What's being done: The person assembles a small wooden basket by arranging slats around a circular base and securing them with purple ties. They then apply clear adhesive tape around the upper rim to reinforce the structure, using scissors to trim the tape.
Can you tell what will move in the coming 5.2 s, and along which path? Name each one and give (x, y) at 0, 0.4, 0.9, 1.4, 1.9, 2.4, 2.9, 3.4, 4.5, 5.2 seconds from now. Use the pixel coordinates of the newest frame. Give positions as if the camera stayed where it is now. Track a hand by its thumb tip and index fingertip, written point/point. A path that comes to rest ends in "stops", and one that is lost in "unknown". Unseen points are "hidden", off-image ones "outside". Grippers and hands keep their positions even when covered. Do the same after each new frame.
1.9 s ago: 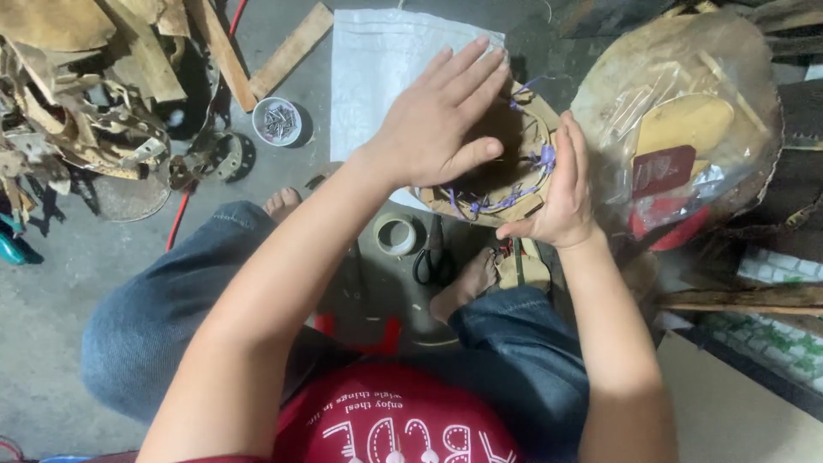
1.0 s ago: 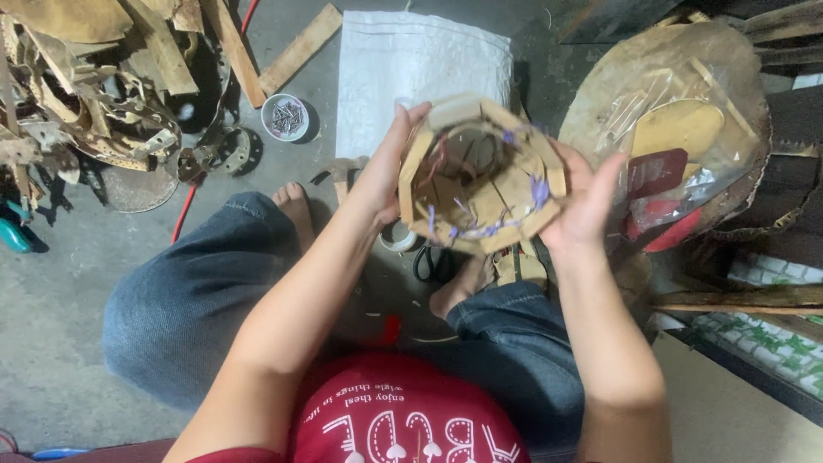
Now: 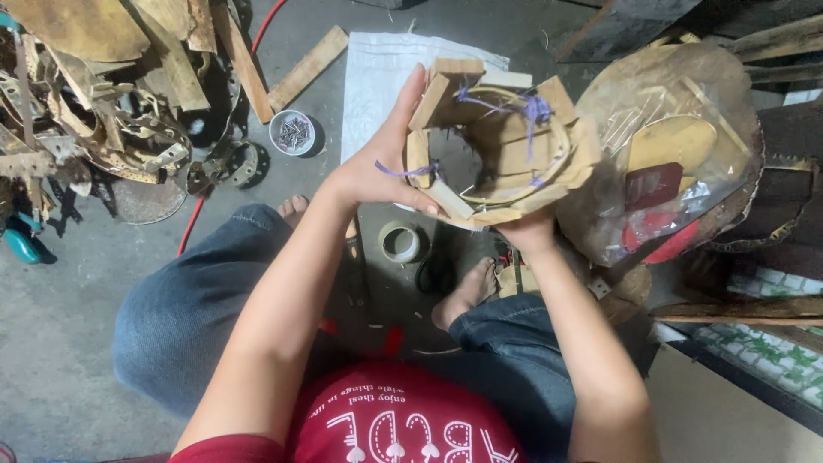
left hand: (436, 210)/(417, 67) (434, 209)/(426, 89) (430, 148)/(428, 57) (497, 149)/(498, 59) (458, 123)/(469, 54) (379, 119)/(399, 61) (426, 109)/(455, 79) (386, 185)/(394, 197) (488, 113)/(503, 64) (470, 135)/(483, 75)
right hand: (479, 225)/(524, 177) (492, 213)/(513, 192) (596, 175)/(588, 115) (504, 166)/(539, 73) (591, 158)/(577, 82) (639, 156)/(589, 89) (567, 166)/(561, 143) (542, 166)/(587, 138) (609, 185)/(576, 127) (502, 141)/(527, 52)

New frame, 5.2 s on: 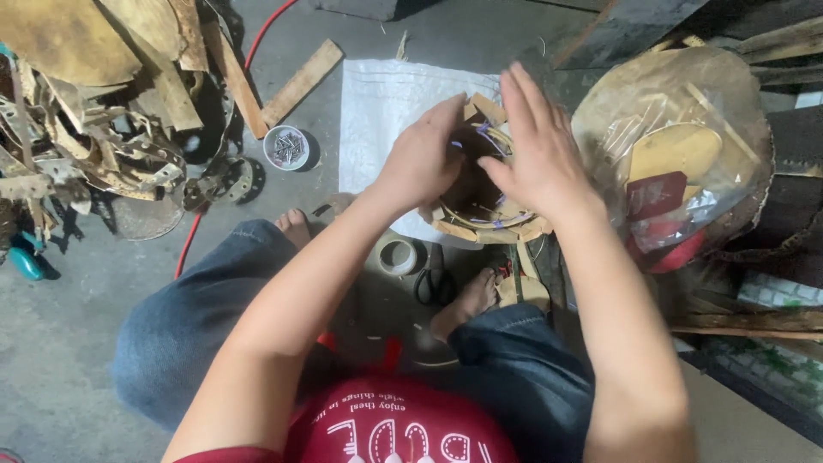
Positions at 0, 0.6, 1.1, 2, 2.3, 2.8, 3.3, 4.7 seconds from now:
wooden slat basket with purple ties: (489, 170) (485, 172) (487, 175) (484, 193) (482, 194) (483, 197) (478, 197) (479, 127)
left hand: (451, 155)/(462, 94) (433, 153)/(474, 110) (458, 146)/(469, 103) (472, 148)/(483, 128) (468, 144)/(479, 116) (471, 150)/(480, 128) (418, 153)/(410, 115) (468, 158)/(461, 111)
right hand: (483, 161)/(505, 72) (483, 148)/(465, 81) (504, 160)/(510, 126) (486, 162)/(494, 112) (492, 156)/(497, 114) (491, 147)/(501, 144) (481, 163)/(478, 111) (485, 158)/(518, 139)

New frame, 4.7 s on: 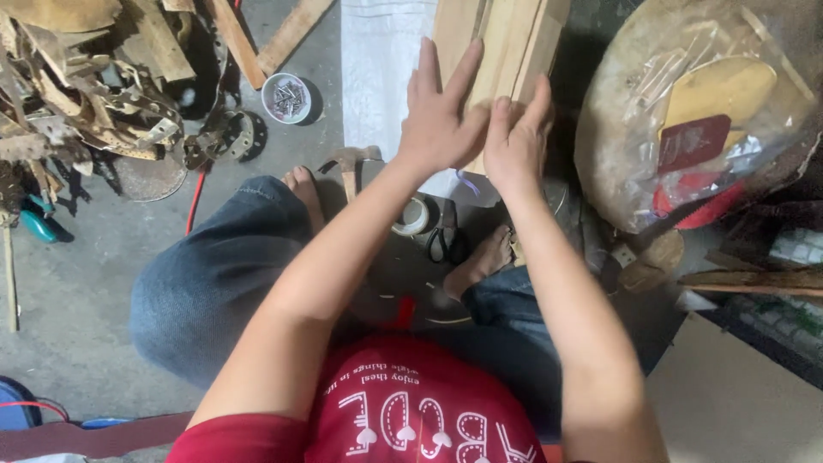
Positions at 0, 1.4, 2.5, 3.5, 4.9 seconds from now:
wooden slat basket with purple ties: (499, 64) (488, 74) (490, 85) (492, 86) (485, 84)
left hand: (486, 100)/(478, 44) (389, 172)/(382, 135) (445, 158)/(427, 123) (442, 154)/(428, 124) (436, 151)/(421, 128)
right hand: (505, 100)/(544, 76) (493, 191)/(536, 134) (464, 178)/(480, 163) (464, 182)/(487, 165) (461, 173)/(471, 162)

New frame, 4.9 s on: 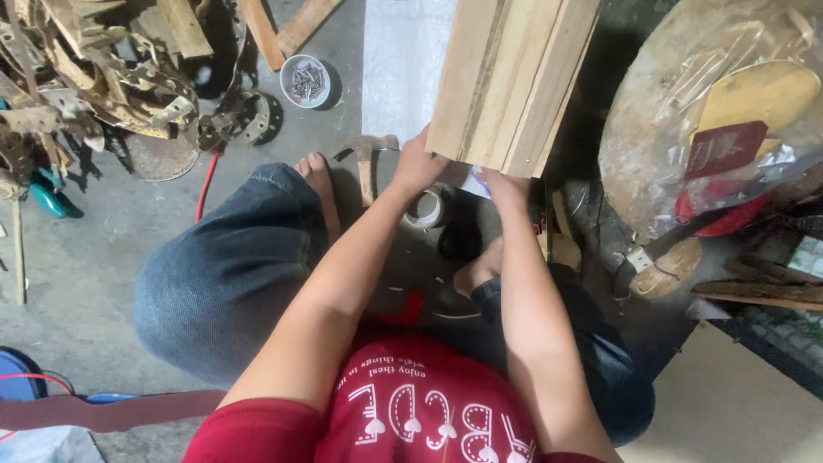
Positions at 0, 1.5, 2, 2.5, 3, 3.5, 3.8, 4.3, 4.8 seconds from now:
wooden slat basket with purple ties: (512, 77) (531, 47) (538, 43) (527, 60) (515, 68) (507, 79) (507, 79) (528, 62) (521, 153)
claw hammer: (366, 188) (39, 244) (306, 188) (344, 183) (352, 198) stops
left hand: (458, 145)/(443, 120) (120, 222)/(137, 248) (330, 180)/(317, 185) (355, 193)/(347, 193) (460, 151)/(427, 113) (454, 142)/(440, 110) (461, 138)/(442, 113) (464, 84)/(467, 91) (481, 141)/(468, 166)
right hand: (478, 168)/(489, 158) (495, 164)/(486, 169) (498, 158)/(493, 168) (490, 172)/(489, 176) (493, 178)/(496, 167) (482, 187)/(498, 164) (490, 176)/(503, 161) (550, 154)/(571, 122) (522, 229)/(528, 198)

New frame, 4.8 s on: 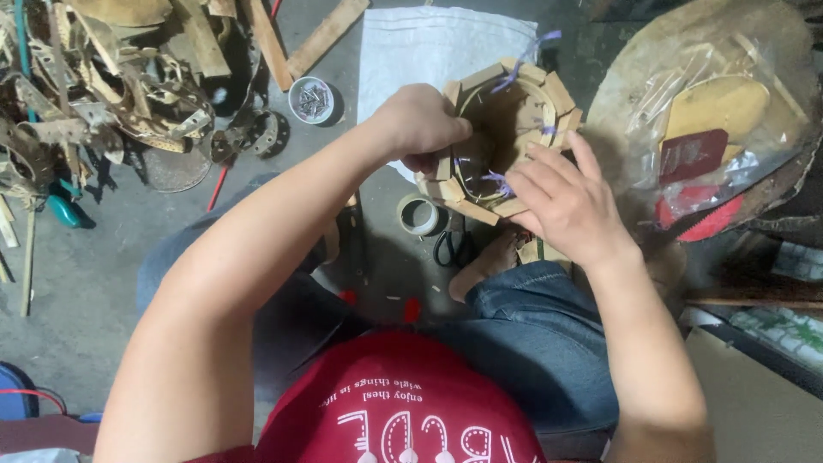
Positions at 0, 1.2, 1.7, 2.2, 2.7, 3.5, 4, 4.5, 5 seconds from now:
wooden slat basket with purple ties: (502, 141) (497, 119) (502, 115) (511, 114) (510, 111) (503, 115) stops
roll of clear tape: (418, 215) (418, 215) (418, 215) (418, 215) (418, 215) (418, 215) (418, 215) (415, 218) (503, 282)
left hand: (465, 126)/(455, 150) (474, 206)/(466, 165) (479, 203)/(471, 164) (455, 162)/(466, 148) (464, 160)/(473, 147) (300, 101)/(302, 104) (336, 105)/(339, 107) (336, 100)/(344, 101) (400, 196)/(392, 218)
right hand: (508, 213)/(509, 178) (517, 183)/(536, 164) (499, 175)/(517, 169) (472, 201)/(482, 157) (462, 197)/(484, 166) (612, 180)/(610, 211) (404, 239)/(405, 237) (419, 241)/(418, 238) (540, 301)/(515, 280)

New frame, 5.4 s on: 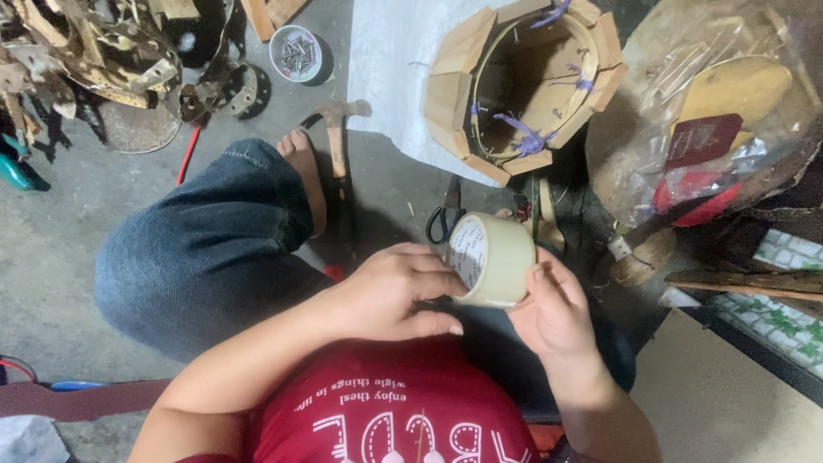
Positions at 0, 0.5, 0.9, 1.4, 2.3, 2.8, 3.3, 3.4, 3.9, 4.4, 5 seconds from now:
roll of clear tape: (490, 260) (480, 257) (441, 250) (446, 254) (425, 268) (411, 287) (373, 285) (378, 302) (332, 277) (311, 209) (334, 96)
left hand: (466, 329)/(463, 298) (454, 293)/(454, 285) (453, 282)/(451, 271) (459, 295)/(460, 266) (438, 283)/(431, 246) (415, 324)/(393, 311) (396, 323)/(373, 299) (376, 365)/(359, 327) (342, 334)/(306, 314) (314, 255)/(290, 266) (345, 165)/(329, 140)
right hand: (533, 261)/(504, 230) (535, 245)/(507, 236) (458, 280)/(464, 267) (476, 273)/(478, 279) (505, 307)/(505, 312) (541, 307)/(554, 265) (554, 312)/(552, 311) (580, 337)/(581, 325) (614, 344)/(618, 346) (562, 314)/(595, 286) (532, 216)/(534, 214)

